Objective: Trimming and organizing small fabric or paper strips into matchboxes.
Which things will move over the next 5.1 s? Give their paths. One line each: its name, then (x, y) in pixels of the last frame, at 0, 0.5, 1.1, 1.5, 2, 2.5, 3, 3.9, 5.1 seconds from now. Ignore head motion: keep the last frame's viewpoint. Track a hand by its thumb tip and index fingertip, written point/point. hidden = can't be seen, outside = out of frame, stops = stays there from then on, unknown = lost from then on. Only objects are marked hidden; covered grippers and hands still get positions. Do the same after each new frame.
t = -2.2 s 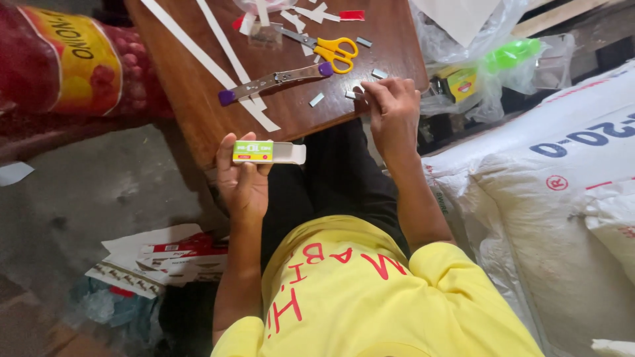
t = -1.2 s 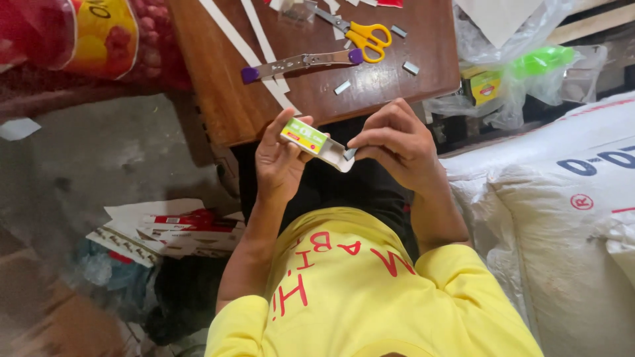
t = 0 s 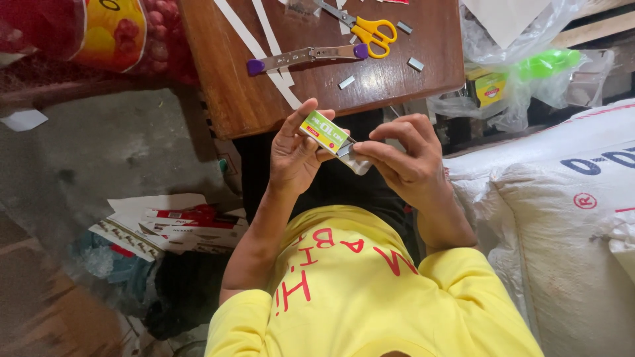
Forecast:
green and yellow staple box sleeve: (323, 132) (325, 131) (334, 128) (366, 127) (366, 117) (341, 113) (330, 112) (329, 128) (332, 129)
white inner box tray: (352, 158) (351, 154) (362, 153) (384, 154) (382, 150) (366, 148) (359, 147) (356, 161) (359, 159)
silver staple strip: (345, 150) hidden hidden hidden hidden hidden (362, 146) (349, 152) (351, 150)
left hand: (312, 143)/(306, 101) (314, 143)/(307, 100) (333, 136)/(321, 96) (362, 139)/(360, 91) (356, 127)/(357, 78) (332, 120)/(329, 78) (315, 121)/(314, 78) (315, 137)/(315, 94) (318, 139)/(316, 97)
right hand: (359, 148)/(358, 146) (350, 178)/(355, 146) (366, 138)/(364, 136) (384, 142)/(392, 133) (383, 142)/(386, 132) (369, 139)/(368, 131) (364, 145)/(365, 132) (370, 164)/(370, 154) (360, 186)/(365, 152)

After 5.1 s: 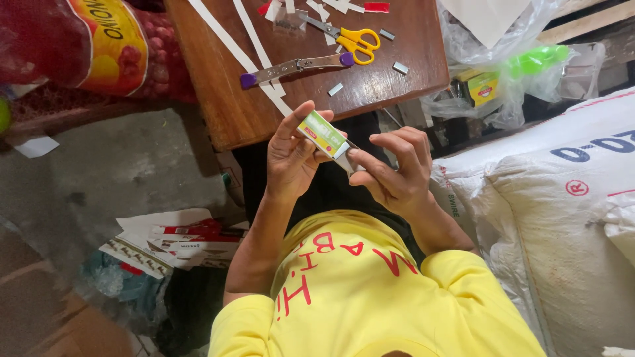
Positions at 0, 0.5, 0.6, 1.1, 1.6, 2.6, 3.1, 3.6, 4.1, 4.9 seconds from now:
green and yellow staple box sleeve: (321, 133) (321, 133) (322, 133) (325, 128) (324, 132) (306, 154) (300, 160) stops
white inner box tray: (347, 159) (346, 158) (345, 157) (347, 156) (358, 149) (336, 151) (338, 158) (340, 165) stops
left hand: (308, 143)/(304, 104) (308, 143)/(305, 104) (308, 142)/(305, 103) (310, 138)/(309, 101) (313, 144)/(301, 107) (311, 141)/(326, 124) (314, 167)/(321, 138) (331, 177)/(325, 146) (329, 176)/(328, 143) (326, 175)/(325, 142)
right hand: (349, 183)/(351, 151) (343, 194)/(343, 155) (342, 194)/(342, 153) (346, 199)/(342, 145) (338, 163)/(354, 130) (337, 165)/(341, 148) (342, 169)/(341, 156) (346, 177)/(346, 163) (341, 180)/(342, 161) (334, 208)/(340, 159)

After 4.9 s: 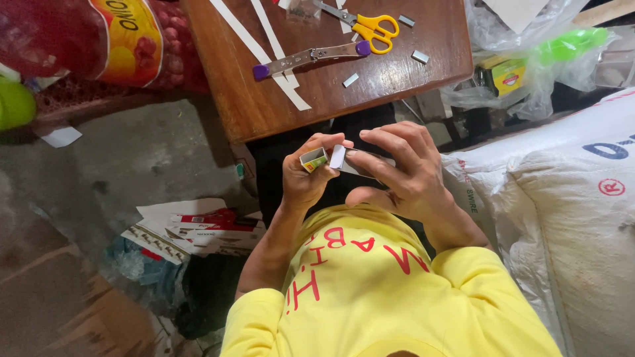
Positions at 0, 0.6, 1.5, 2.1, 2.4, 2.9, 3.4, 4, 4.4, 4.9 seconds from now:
green and yellow staple box sleeve: (314, 159) (276, 155) (290, 154) (290, 153) (286, 154) (293, 152) (298, 151) (307, 148) (313, 155) (318, 157)
white inner box tray: (354, 162) (322, 152) (334, 150) (334, 149) (329, 149) (336, 148) (341, 149) (352, 143) (354, 148) (360, 151)
silver staple strip: hidden (303, 148) (315, 148) (316, 146) (311, 147) (318, 146) (323, 146) hidden hidden hidden
silver staple strip: (421, 57) (421, 57) (421, 57) (426, 56) (428, 56) (426, 59) (432, 100) (400, 125) (354, 149) (357, 150)
left hand: (339, 170)/(338, 136) (299, 156)/(295, 129) (309, 155)/(307, 128) (310, 156)/(306, 127) (301, 157)/(303, 130) (310, 155)/(311, 128) (317, 155)/(314, 126) (335, 150)/(326, 121) (340, 158)/(335, 128) (344, 161)/(339, 132)
right hand: (346, 207)/(353, 155) (339, 90)/(350, 69) (352, 90)/(356, 75) (429, 57)/(422, 48) (429, 65)/(452, 32) (418, 67)/(443, 39) (440, 105)/(441, 63) (407, 132)/(417, 87) (352, 162)/(364, 125) (359, 157)/(369, 125)

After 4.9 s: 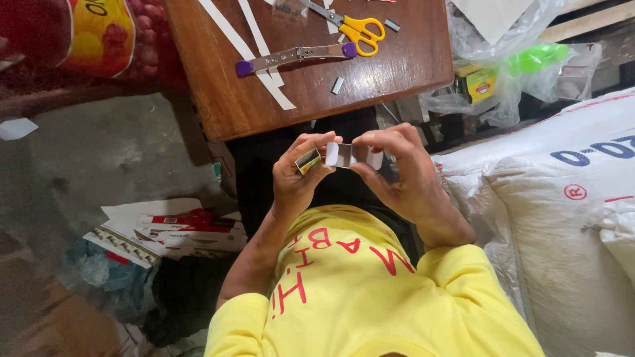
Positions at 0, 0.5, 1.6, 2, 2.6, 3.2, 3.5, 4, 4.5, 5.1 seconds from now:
green and yellow staple box sleeve: (309, 161) (311, 161) (311, 160) (306, 159) (247, 159) (252, 154) (252, 153) (242, 158) (239, 160) (259, 167)
white inner box tray: (352, 156) (350, 157) (357, 162) (352, 163) (291, 153) (295, 147) (294, 148) (286, 150) (282, 153) (301, 163)
silver staple strip: hidden hidden (343, 158) (337, 157) (271, 151) (276, 146) (274, 146) (266, 148) (262, 152) (282, 161)
silver staple strip: (353, 156) hidden (348, 159) (343, 158) (279, 151) (283, 145) (283, 146) (274, 150) (269, 152) (291, 162)
silver staple strip: outside outside outside outside outside outside outside outside (418, 16) (411, 47)
left hand: (335, 166)/(330, 136) (340, 167)/(335, 137) (336, 167)/(338, 137) (334, 163)/(333, 133) (271, 160)/(263, 133) (271, 156)/(267, 127) (271, 156)/(265, 127) (265, 158)/(259, 132) (259, 161)/(250, 134) (277, 171)/(271, 143)
right hand: (352, 162)/(365, 130) (354, 166)/(351, 153) (356, 207)/(356, 163) (372, 206)/(367, 159) (332, 97)/(339, 74) (340, 89)/(337, 75) (344, 87)/(343, 74) outside (419, 14)/(427, 8) (414, 48)/(420, 36)

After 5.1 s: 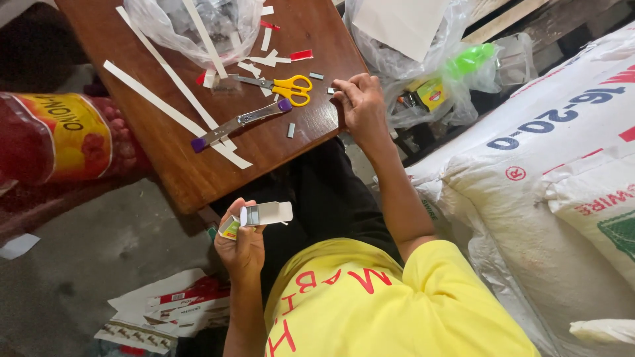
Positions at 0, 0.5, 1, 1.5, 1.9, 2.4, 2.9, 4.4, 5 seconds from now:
green and yellow staple box sleeve: (229, 227) (233, 226) (235, 227) (237, 227) (244, 225) (254, 218) (256, 214) (265, 213) (274, 211)
white inner box tray: (267, 213) (270, 213) (271, 214) (272, 214) (282, 211) (292, 204) (291, 197) (293, 204) (305, 211)
silver staple strip: (249, 216) (252, 215) (253, 216) (256, 215) (264, 213) (277, 206) (278, 199) (289, 202) (299, 205)
silver staple strip: (254, 215) (257, 214) (259, 215) (261, 215) (270, 212) (281, 205) (282, 198) (293, 202) (304, 207)
silver staple strip: (332, 91) (332, 95) (336, 100) (337, 101) (334, 102) (330, 131) (291, 200) (283, 210) (311, 212)
left hand: (246, 226)/(236, 202) (249, 226)/(241, 202) (253, 226)/(243, 204) (255, 226)/(245, 204) (261, 224)/(253, 199) (271, 214)/(263, 191) (278, 207)/(266, 186) (284, 211)/(282, 186) (287, 212)/(293, 186)
right hand: (333, 93)/(334, 82) (335, 97)/(334, 95) (335, 108)/(342, 94) (328, 107)/(341, 90) (329, 110)/(341, 89) (337, 137)/(347, 106) (300, 210)/(298, 175) (300, 213)/(288, 202) (312, 212)/(299, 210)

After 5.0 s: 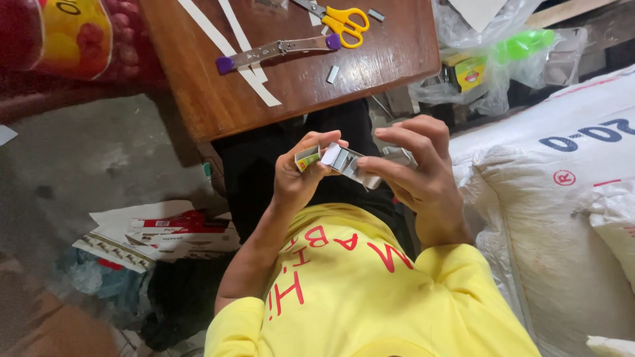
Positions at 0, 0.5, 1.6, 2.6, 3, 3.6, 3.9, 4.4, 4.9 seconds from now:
green and yellow staple box sleeve: (308, 158) (314, 159) (321, 159) (308, 157) (307, 159) (307, 157) (295, 154) (270, 153) (274, 153)
white inner box tray: (350, 165) (349, 167) (353, 177) (350, 163) (348, 162) (349, 159) (339, 156) (312, 150) (316, 151)
silver staple strip: (337, 158) hidden hidden (338, 155) (337, 157) (336, 155) (324, 151) (295, 146) (299, 146)
silver staple strip: (332, 73) (332, 73) (332, 73) (332, 73) (332, 73) (332, 73) (332, 73) (327, 76) (363, 79)
silver staple strip: (342, 161) (344, 163) (348, 169) (342, 157) (341, 158) (340, 156) (329, 152) (300, 147) (304, 147)
silver staple strip: (351, 168) (350, 166) (352, 179) (351, 162) (346, 161) (347, 157) (334, 153) (307, 149) (311, 150)
left hand: (324, 162)/(333, 134) (331, 163)/(341, 135) (338, 165)/(353, 144) (327, 157)/(336, 134) (322, 165)/(331, 135) (324, 160)/(330, 131) (318, 154)/(321, 129) (290, 155)/(287, 128) (293, 157)/(290, 129)
right hand: (369, 168)/(356, 163) (359, 162)/(345, 162) (357, 166)/(344, 162) (364, 192)/(364, 171) (350, 200)/(351, 172) (354, 203)/(348, 157) (378, 179)/(367, 133) (334, 80)/(338, 61) (384, 76)/(383, 59)

